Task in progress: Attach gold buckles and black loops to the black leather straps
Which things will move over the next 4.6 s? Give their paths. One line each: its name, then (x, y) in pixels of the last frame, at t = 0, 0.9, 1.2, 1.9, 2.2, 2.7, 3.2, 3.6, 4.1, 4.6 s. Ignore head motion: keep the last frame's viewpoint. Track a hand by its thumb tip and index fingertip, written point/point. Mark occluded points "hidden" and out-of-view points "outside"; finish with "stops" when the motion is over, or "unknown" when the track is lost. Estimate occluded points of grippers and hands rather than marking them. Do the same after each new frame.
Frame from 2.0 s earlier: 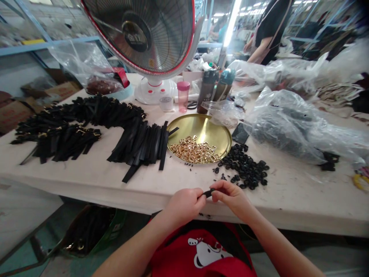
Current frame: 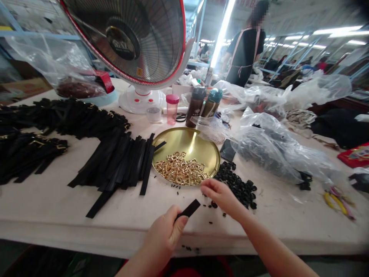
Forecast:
black leather strap: (189, 211) (181, 212) (187, 224) (189, 235) (192, 238) (195, 233) (197, 237) (199, 239) (193, 227) (194, 236)
gold buckle: (201, 185) (191, 214) (192, 231) (192, 233) (198, 230) (187, 237) (188, 240) (195, 244) hidden hidden
left hand: (186, 217)/(184, 225) (190, 221)/(187, 221) (191, 233)/(191, 230) (191, 241)/(193, 243) (192, 246)/(192, 253) (191, 243)/(189, 256) (193, 245)/(190, 259) (196, 247)/(191, 260) (193, 233)/(195, 230) (194, 241)/(196, 240)
right hand: (201, 190)/(200, 190) (195, 217)/(195, 220) (196, 227)/(193, 226) (197, 233)/(193, 225) (201, 228)/(200, 225) (198, 235)/(196, 244) (196, 245)/(197, 246) (199, 244)/(201, 246) (225, 222)/(221, 220) (229, 202)/(230, 200)

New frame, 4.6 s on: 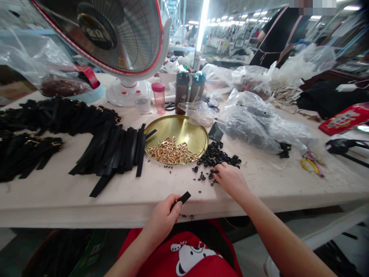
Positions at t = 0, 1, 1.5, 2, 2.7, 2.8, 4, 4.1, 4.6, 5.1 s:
black leather strap: (182, 200) (183, 195) (182, 199) (184, 208) (179, 208) (180, 209) (198, 237) (199, 240) (197, 237) (195, 236)
gold buckle: hidden hidden (182, 198) (184, 206) (193, 198) (194, 198) (203, 213) (202, 218) (203, 218) (206, 223)
small black loop: (213, 172) (189, 190) (188, 193) (188, 208) (186, 205) (183, 206) hidden hidden hidden hidden
left hand: (182, 203)/(185, 204) (183, 197)/(184, 204) (183, 202)/(186, 193) (182, 208)/(180, 205) (177, 212)/(178, 213) (179, 213)/(181, 211) (190, 227)/(189, 222) (190, 231)/(189, 225) (188, 231)/(185, 243) (188, 237)/(187, 247)
right hand: (215, 174)/(216, 172) (191, 188)/(190, 185) (189, 193)/(190, 194) (192, 201)/(187, 205) (187, 199)/(190, 205) (185, 198)/(193, 202) (189, 217)/(192, 220) (189, 222)/(192, 224) (190, 222)/(194, 226) (192, 223)/(193, 227)

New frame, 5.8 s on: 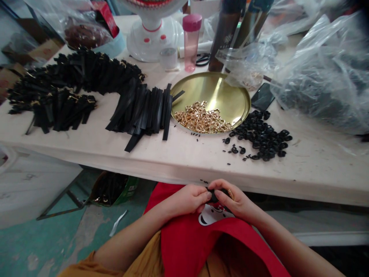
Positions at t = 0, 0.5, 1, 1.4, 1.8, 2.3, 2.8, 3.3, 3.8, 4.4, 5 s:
gold buckle: (230, 192) (231, 196) (231, 193) (229, 189) (229, 193) (230, 194) (231, 193) (228, 184) (227, 193) (229, 196) (223, 187)
left hand: (211, 194)/(205, 207) (213, 202)/(208, 213) (216, 203)/(214, 208) (211, 197)/(211, 205) (210, 200)/(207, 212) (213, 205)/(212, 213) (214, 200)/(213, 207) (213, 196)/(212, 199) (213, 202)/(216, 205) (214, 204)/(209, 218) (207, 192)/(206, 201)
right hand: (215, 192)/(210, 190) (216, 194)/(209, 190) (215, 189)/(210, 185) (216, 186)/(210, 180) (216, 189)/(209, 184) (218, 191)/(211, 185) (219, 187)/(213, 182) (221, 180)/(215, 176) (219, 189)/(212, 185) (217, 192)/(210, 188) (214, 182)/(208, 181)

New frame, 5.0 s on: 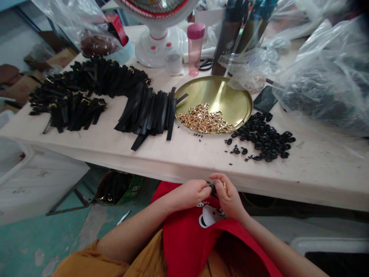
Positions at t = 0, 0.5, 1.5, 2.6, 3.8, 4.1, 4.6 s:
black leather strap: (213, 189) (202, 179) (189, 149) (185, 149) stops
black leather strap: (171, 121) (171, 121) (168, 111) (225, 150) (202, 141) (195, 140) (200, 142)
gold buckle: (225, 185) hidden hidden hidden (210, 153) stops
gold buckle: hidden hidden hidden hidden hidden (208, 128) (207, 150)
left hand: (209, 190)/(208, 199) (207, 182)/(207, 186) (171, 114)/(168, 112) (221, 156)/(223, 159) (198, 148)/(201, 155) (192, 146)/(195, 154) (204, 150)/(203, 153)
right hand: (215, 181)/(210, 180) (207, 186)/(205, 180) (206, 155)/(203, 146) (244, 139)/(245, 141) (213, 132)/(213, 133) (209, 129)/(210, 130) (209, 148)/(206, 143)

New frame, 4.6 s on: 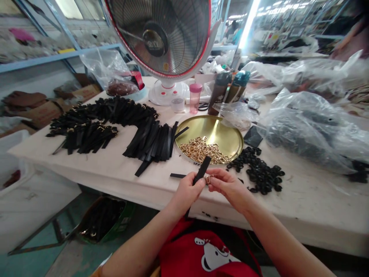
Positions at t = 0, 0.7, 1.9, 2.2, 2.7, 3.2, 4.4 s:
black leather strap: (201, 172) (209, 186) (203, 184) (204, 191) (206, 182) (209, 189) (215, 198)
gold buckle: (208, 180) (210, 194) (211, 195) (212, 196) (213, 183) (216, 183) (211, 206)
left hand: (206, 179)/(204, 183) (207, 192)/(207, 190) (210, 190)/(207, 197) (210, 196)/(207, 201) (203, 189)/(206, 195) (203, 194)/(206, 197) (209, 205)/(209, 216)
right hand: (209, 179)/(206, 173) (210, 190)/(208, 190) (208, 203)/(208, 206) (212, 194)/(215, 198) (216, 185)/(215, 182) (217, 180)/(216, 179) (213, 203)/(214, 205)

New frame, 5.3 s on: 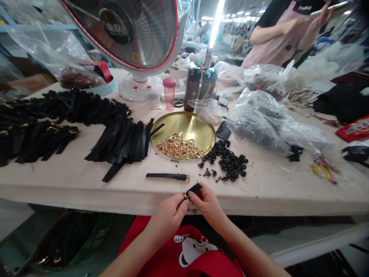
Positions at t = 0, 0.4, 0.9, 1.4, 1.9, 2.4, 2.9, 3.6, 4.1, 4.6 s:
black leather strap: (193, 190) (195, 192) (192, 190) (191, 188) (189, 191) (191, 187) (183, 180) (186, 187) (186, 189) (186, 192)
gold buckle: (187, 196) (189, 196) (188, 191) (186, 187) hidden hidden hidden hidden hidden hidden
small black loop: hidden hidden hidden hidden (216, 174) (200, 180) (192, 176) (193, 182) (193, 185) (192, 187)
left hand: (188, 201)/(185, 210) (191, 202)/(187, 212) (190, 197)/(188, 205) (188, 190)/(188, 181) (190, 193)/(190, 199) (191, 189)/(193, 191) (184, 182)/(186, 184) (186, 189)/(189, 195) (186, 192)/(188, 198) (187, 194)/(188, 200)
right hand: (189, 193)/(193, 196) (192, 196)/(194, 198) (191, 190)/(191, 195) (193, 192)/(190, 195) (215, 176)/(214, 176) (200, 183)/(204, 184) (195, 176)/(193, 177) (194, 184)/(194, 182) (195, 185)/(195, 185) (194, 186)/(196, 186)

